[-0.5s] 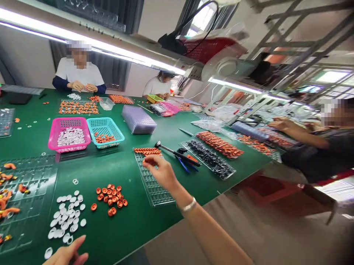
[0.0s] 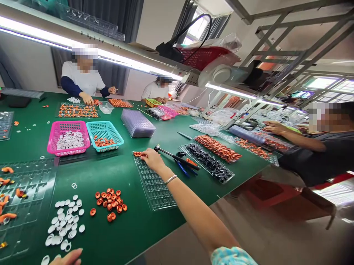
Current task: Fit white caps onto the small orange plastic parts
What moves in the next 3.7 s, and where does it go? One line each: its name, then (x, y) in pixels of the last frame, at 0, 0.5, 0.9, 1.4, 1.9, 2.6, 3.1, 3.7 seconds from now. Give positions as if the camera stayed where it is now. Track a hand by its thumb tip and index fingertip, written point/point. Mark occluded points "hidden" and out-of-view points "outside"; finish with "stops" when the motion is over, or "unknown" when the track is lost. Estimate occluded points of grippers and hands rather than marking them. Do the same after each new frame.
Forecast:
curved orange plastic part: (139, 155) (131, 162) stops
curved orange plastic part: (20, 194) (20, 194) outside outside outside outside outside outside
round orange cap: (110, 219) (110, 219) (108, 230) (99, 252) outside outside outside outside
right hand: (139, 155)/(139, 151) (130, 167)/(129, 167) (113, 233)/(106, 234) outside outside outside outside outside

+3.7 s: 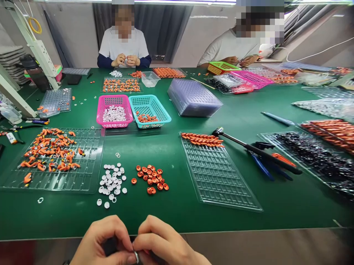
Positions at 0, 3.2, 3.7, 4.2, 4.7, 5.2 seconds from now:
curved orange plastic part: (136, 255) (137, 261) (148, 250) (159, 240) (156, 227) (142, 227)
round orange cap: (137, 258) outside (132, 263) (127, 259) hidden hidden
round white cap: (107, 205) (107, 205) (107, 205) (107, 205) (101, 202) (123, 217)
left hand: (139, 257)/(131, 257) (137, 262)/outside unknown

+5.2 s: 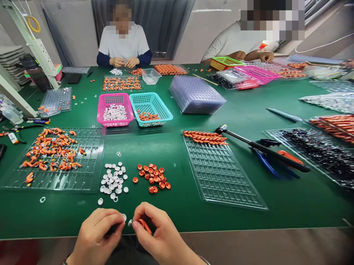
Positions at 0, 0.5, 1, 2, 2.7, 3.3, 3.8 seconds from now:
curved orange plastic part: (144, 225) (150, 200) (153, 200) (146, 225) (150, 226) (144, 229) (147, 228)
round white cap: (124, 217) (128, 188) stops
left hand: (119, 221)/(125, 222) (123, 212)/(128, 210) (126, 191)/(131, 196) (131, 226)/(139, 220) (132, 225)/(142, 219) (126, 231)/(132, 221) (133, 225)/(134, 214)
right hand: (135, 224)/(137, 230) (143, 198)/(144, 205) (148, 196)/(147, 202) (135, 224)/(139, 229) (140, 223)/(143, 229) (137, 230)/(137, 232) (141, 228)/(140, 231)

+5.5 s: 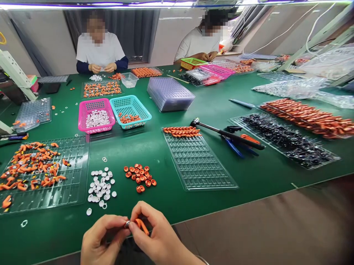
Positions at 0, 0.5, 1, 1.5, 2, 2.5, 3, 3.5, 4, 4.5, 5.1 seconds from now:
curved orange plastic part: (141, 225) (140, 224) (141, 228) (129, 231) (129, 232) (134, 240) (134, 237) (132, 234) (133, 235) (133, 237) (137, 238)
right hand: (130, 224)/(135, 227) (125, 234)/(132, 229) (125, 229)/(132, 230) (129, 230)/(124, 230) (134, 230)/(127, 226) (136, 231)/(129, 228) (135, 239)/(127, 228) (134, 234)/(123, 227) (133, 234)/(123, 228) (134, 234)/(126, 226) (136, 248)/(140, 227)

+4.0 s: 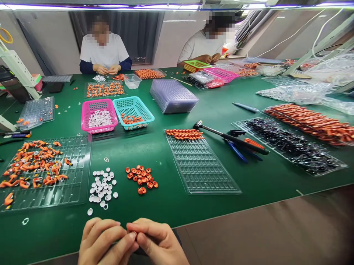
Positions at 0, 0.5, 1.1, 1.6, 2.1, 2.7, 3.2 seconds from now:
round orange cap: hidden (132, 232) (130, 231) (128, 230) (126, 225) (125, 222) hidden
left hand: (126, 238)/(131, 238) (122, 235)/(129, 237) (129, 242)/(138, 238) (126, 231)/(130, 228) (126, 228)/(125, 211) (126, 224)/(125, 225) (130, 224)/(133, 226)
right hand: (136, 236)/(124, 229) (136, 236)/(127, 227) (138, 250)/(142, 229) (137, 246)/(127, 230) (136, 245)/(136, 225) (131, 246)/(135, 230) (128, 239)/(133, 231)

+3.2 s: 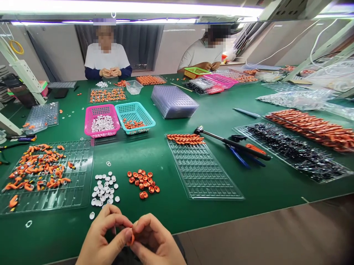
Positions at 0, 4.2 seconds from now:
curved orange plastic part: (132, 239) (138, 249)
right hand: (130, 243)/(135, 235) (137, 246)/(137, 241)

